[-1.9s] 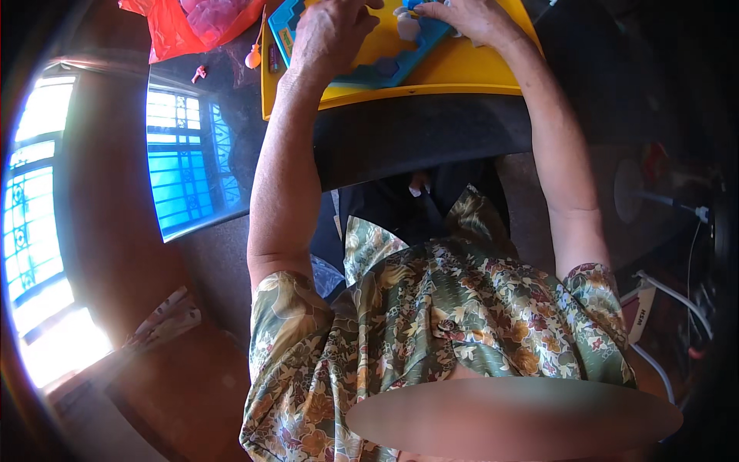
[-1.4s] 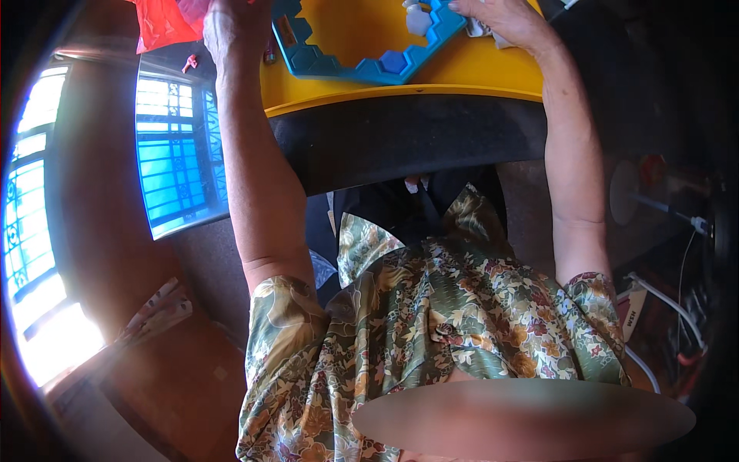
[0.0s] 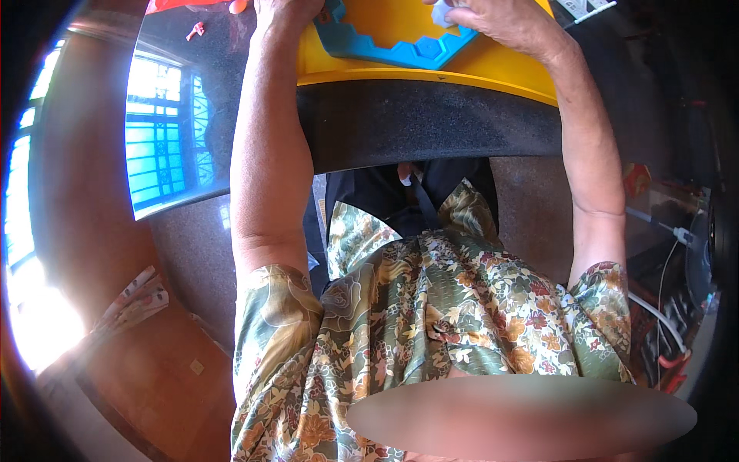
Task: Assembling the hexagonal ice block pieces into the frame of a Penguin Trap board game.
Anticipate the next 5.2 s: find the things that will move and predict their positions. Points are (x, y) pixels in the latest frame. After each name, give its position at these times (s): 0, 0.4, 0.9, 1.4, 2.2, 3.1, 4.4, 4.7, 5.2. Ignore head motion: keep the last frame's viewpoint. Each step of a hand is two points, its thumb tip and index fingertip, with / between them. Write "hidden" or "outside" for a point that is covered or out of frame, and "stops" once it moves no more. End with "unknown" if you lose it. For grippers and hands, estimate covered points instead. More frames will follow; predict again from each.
blue hexagonal game frame: (396, 16) (401, 19) (407, 14) (408, 9) (403, 2) (409, 19) (409, 22) (401, 24) (385, 9)
blue hexagonal ice block: (427, 47) (430, 49) (434, 46) (433, 45) (384, 31) (375, 42) (365, 41) (354, 33) (339, 29)
white hexagonal ice block: (443, 14) (446, 17) (441, 15) (441, 15) (441, 15) (447, 31) (442, 32) (439, 31) (409, 13)
crumpled white tissue: hidden hidden hidden (489, 0) (502, 35) (478, 46) (480, 44) (481, 37) (482, 26)
right hand: (445, 13)/(437, 2) (453, 20)/(447, 11) outside outside (478, 18)/(470, 9) (443, 22)/(441, 23) (468, 57)/(426, 22) (458, 58)/(430, 32) (419, 46)/(398, 12)

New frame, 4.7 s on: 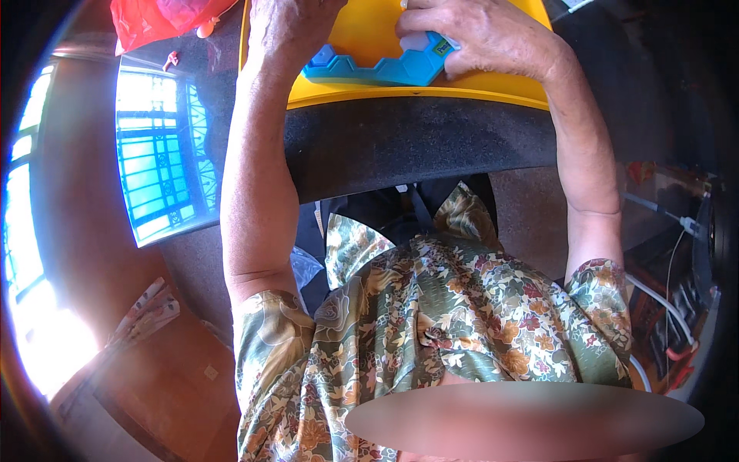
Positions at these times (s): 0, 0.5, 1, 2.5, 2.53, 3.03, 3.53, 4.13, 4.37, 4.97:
blue hexagonal game frame: (375, 35) (353, 22) (352, 17) outside outside (353, 21) stops
blue hexagonal ice block: (322, 54) (304, 53) (284, 53) (274, 41) (273, 41) (291, 56) stops
blue hexagonal ice block: hidden hidden hidden hidden hidden hidden hidden outside outside (277, 2)
white hexagonal ice block: (413, 40) (375, 35) stops
crumpled white tissue: (466, 37) (467, 25) (467, 13) outside outside outside outside (462, 5) (468, 6) outside
red plastic bag of toys: (171, 21) (171, 21) (171, 21) (171, 21) (171, 21) (171, 21) outside outside outside (169, 29)
left hand: outside outside outside outside outside outside (202, 20)/(216, 3) (204, 18)/(205, 12) outside (271, 11)/outside
right hand: (443, 61)/(412, 36) (401, 52)/(376, 18) (450, 27)/outside outside outside outside outside outside outside outside

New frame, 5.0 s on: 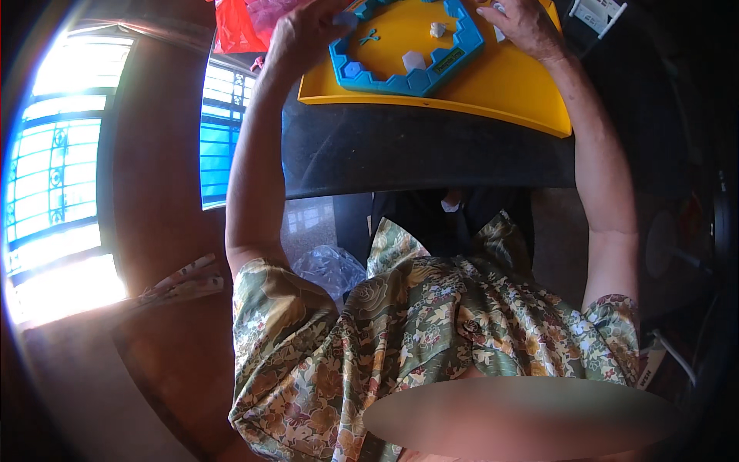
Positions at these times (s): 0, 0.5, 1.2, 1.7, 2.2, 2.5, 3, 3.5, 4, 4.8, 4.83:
blue hexagonal game frame: (404, 39) (404, 39) (404, 39) (404, 39) (404, 39) (404, 39) (404, 39) (400, 62) (398, 64) (416, 50) (416, 50)
blue hexagonal ice block: (345, 21) (365, 42) (379, 73) (382, 73) (386, 72) (386, 72) (393, 75) (387, 77) (379, 78) (425, 32) (425, 32)
white hexagonal ice block: (413, 61) (413, 61) (413, 61) (413, 61) (413, 61) (413, 61) (413, 61) (413, 65) (400, 53) (430, 47) (430, 47)
crumpled white tissue: (499, 25) (497, 34) (497, 35) (502, 36) (505, 36) (513, 38) (506, 43) (464, 47) (482, 47) (508, 49) (508, 53)
left hand: (341, 28)/(340, 14) (363, 55)/(366, 34) (372, 66)/(383, 60) (373, 77)/(385, 65) (366, 90)/(376, 62) (380, 88)/(391, 63) (378, 77)/(388, 64) (385, 67)/(387, 62) (380, 73)/(392, 63) (309, 43)/(307, 37) (318, 32)/(315, 32)
right hand: (483, 10)/(485, 5) (481, 13)/(480, 10) (479, 13)/(480, 11) (481, 13)/(482, 12) (487, 14)/(488, 12) (494, 15)/(495, 13) (489, 20)/(479, 6) (454, 71)/(442, 62) (452, 67)/(418, 51) (493, 36)/(484, 22) (496, 36)/(488, 22)

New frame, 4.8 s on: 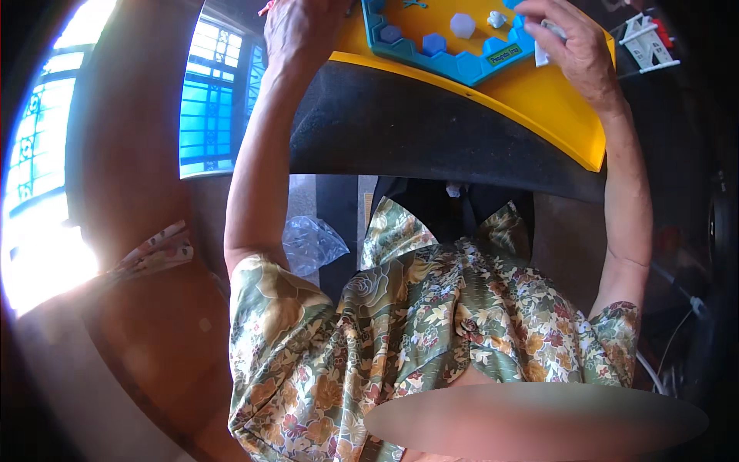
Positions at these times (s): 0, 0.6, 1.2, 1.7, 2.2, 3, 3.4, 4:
blue hexagonal game frame: (447, 25) (486, 17) outside outside outside outside stops
blue hexagonal ice block: (390, 33) (439, 9) outside outside outside outside outside outside
crumpled white tissue: (544, 46) (503, 53) (515, 33) (501, 4) outside outside outside outside
right hand: (534, 28)/(527, 13) (470, 25)/(468, 10) outside outside outside outside outside outside

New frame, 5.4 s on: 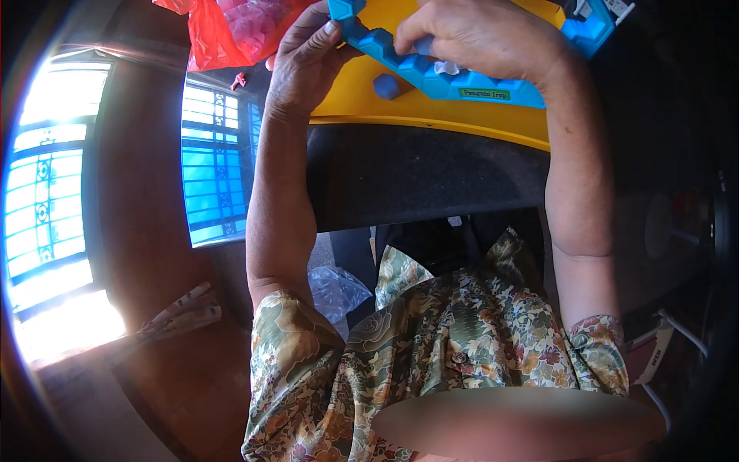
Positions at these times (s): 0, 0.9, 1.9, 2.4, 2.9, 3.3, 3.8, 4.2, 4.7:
blue hexagonal game frame: (471, 35) (478, 33) (465, 33) (468, 33) (468, 40) (476, 40) (470, 40) (468, 42) (458, 47)
blue hexagonal ice block: (424, 45) (406, 33) (398, 31) (398, 33) (396, 36) (403, 33) (400, 38) (394, 40) (391, 30)
crumpled white tissue: (447, 67) (446, 53) (432, 55) (434, 53) (431, 58) (439, 54) (442, 59) (436, 57) (441, 44)
left hand: (331, 22)/(346, 4) (368, 31)/(389, 14) (363, 25)/(381, 16) (372, 26)/(385, 18) (366, 34)/(381, 23) (378, 22)/(394, 21) (379, 30)/(390, 22) (374, 30)/(388, 24) (363, 29)/(372, 24)
right hand: (427, 48)/(412, 47) (405, 36)/(400, 20) (405, 38)/(401, 28) (400, 31)/(404, 20) (397, 37)/(398, 19) (400, 34)/(393, 18) (402, 41)/(391, 34) (395, 39)/(385, 27) (398, 17)/(391, 16)

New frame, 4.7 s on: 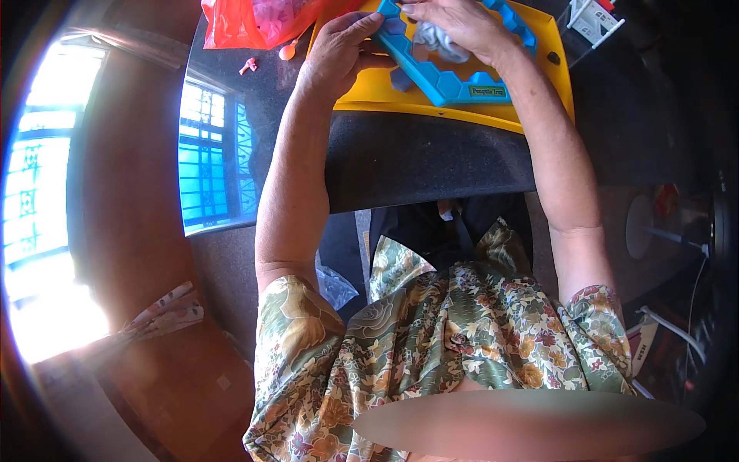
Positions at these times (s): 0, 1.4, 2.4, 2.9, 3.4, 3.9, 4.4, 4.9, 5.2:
blue hexagonal game frame: (456, 44) (449, 23) (456, 35) (463, 33) (455, 36) (459, 37) (457, 36) (454, 35) (447, 30)
blue hexagonal ice block: (394, 25) (388, 5) (379, 9) (391, 9) (382, 11) (388, 11) (389, 10) (380, 13) (376, 7)
blue hexagonal ice block: (401, 80) (428, 3) (409, 33) (421, 38) (412, 39) (412, 39) (413, 38) (412, 41) hidden
crumpled white tissue: (441, 40) (454, 36) (449, 61) (461, 53) (450, 53) (455, 53) stops
left hand: (367, 23)/(375, 18) (382, 22)/(392, 7) (370, 32)/(370, 4) (390, 30)/(390, 0) (369, 33)/(372, 7) (390, 34)/(388, 6) (378, 29)/(383, 8) (377, 43)/(382, 14) (373, 26)/(380, 1)
right hand: (402, 13)/(395, 12) (434, 20)/(421, 10) (419, 38)/(409, 32) (430, 53)/(409, 38) (422, 53)/(410, 38) (420, 49)/(413, 39) (416, 46)/(409, 38) (421, 38)/(418, 37) (435, 54)/(422, 25)

